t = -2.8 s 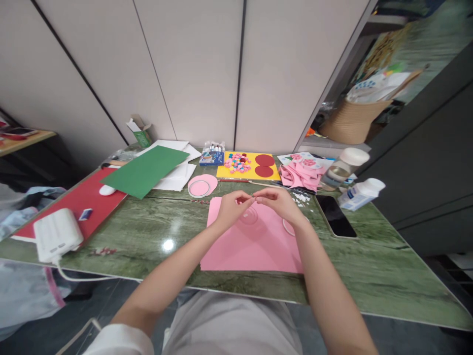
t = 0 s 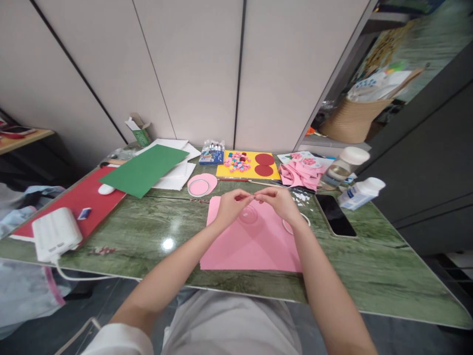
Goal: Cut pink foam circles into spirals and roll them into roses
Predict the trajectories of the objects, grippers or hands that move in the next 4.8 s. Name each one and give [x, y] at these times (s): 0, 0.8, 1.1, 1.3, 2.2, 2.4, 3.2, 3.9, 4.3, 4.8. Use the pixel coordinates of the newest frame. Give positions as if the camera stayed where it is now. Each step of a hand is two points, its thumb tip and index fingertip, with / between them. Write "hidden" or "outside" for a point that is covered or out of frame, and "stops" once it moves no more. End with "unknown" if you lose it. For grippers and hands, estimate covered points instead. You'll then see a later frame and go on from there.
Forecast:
left hand: [252, 198]/[253, 199] [252, 199]/[253, 201] [252, 199]/[253, 200] [252, 198]/[252, 200] [253, 199]/[254, 201] [254, 200]/[255, 200] [257, 205]/[259, 202] [258, 210]/[263, 205] stops
right hand: [258, 197]/[256, 197] [258, 198]/[257, 199] [259, 196]/[256, 198] [259, 196]/[256, 197] [258, 197]/[258, 200] [258, 197]/[260, 200] [257, 201]/[265, 202] [256, 206]/[270, 203] stops

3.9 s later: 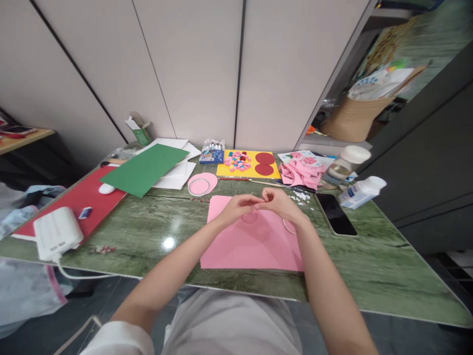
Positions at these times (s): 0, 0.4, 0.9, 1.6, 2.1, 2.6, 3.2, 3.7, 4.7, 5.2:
left hand: [258, 209]/[264, 204] [263, 210]/[267, 205] [261, 208]/[264, 206] [252, 197]/[255, 191] [252, 198]/[254, 188] [249, 196]/[248, 182] [255, 201]/[253, 188] [251, 198]/[249, 186] [257, 204]/[256, 188] [256, 204]/[254, 188]
right hand: [257, 205]/[270, 202] [260, 206]/[269, 202] [258, 206]/[267, 201] [257, 199]/[264, 197] [255, 197]/[258, 194] [258, 192]/[251, 190] [254, 198]/[257, 200] [253, 197]/[248, 196] [256, 200]/[260, 201] [254, 201]/[257, 202]

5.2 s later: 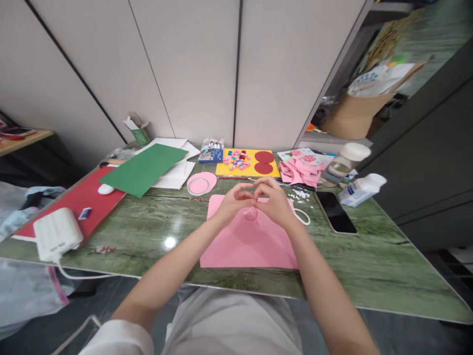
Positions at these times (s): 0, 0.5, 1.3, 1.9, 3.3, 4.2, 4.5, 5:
right hand: [253, 200]/[256, 201] [253, 195]/[245, 192] [254, 199]/[259, 201] [252, 197]/[248, 195] [252, 198]/[252, 198] [252, 197]/[254, 198] [251, 198]/[253, 198] [251, 195]/[242, 194]

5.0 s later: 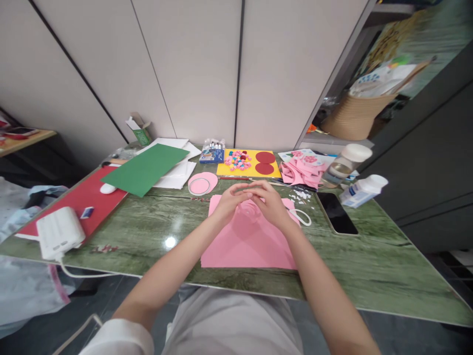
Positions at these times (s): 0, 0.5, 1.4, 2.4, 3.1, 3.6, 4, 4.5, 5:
right hand: [252, 195]/[243, 194] [254, 198]/[255, 200] [253, 198]/[249, 197] [252, 200]/[255, 201] [252, 196]/[245, 195] [253, 200]/[256, 201] [253, 200]/[253, 199] [252, 197]/[245, 197] [252, 200]/[254, 200]

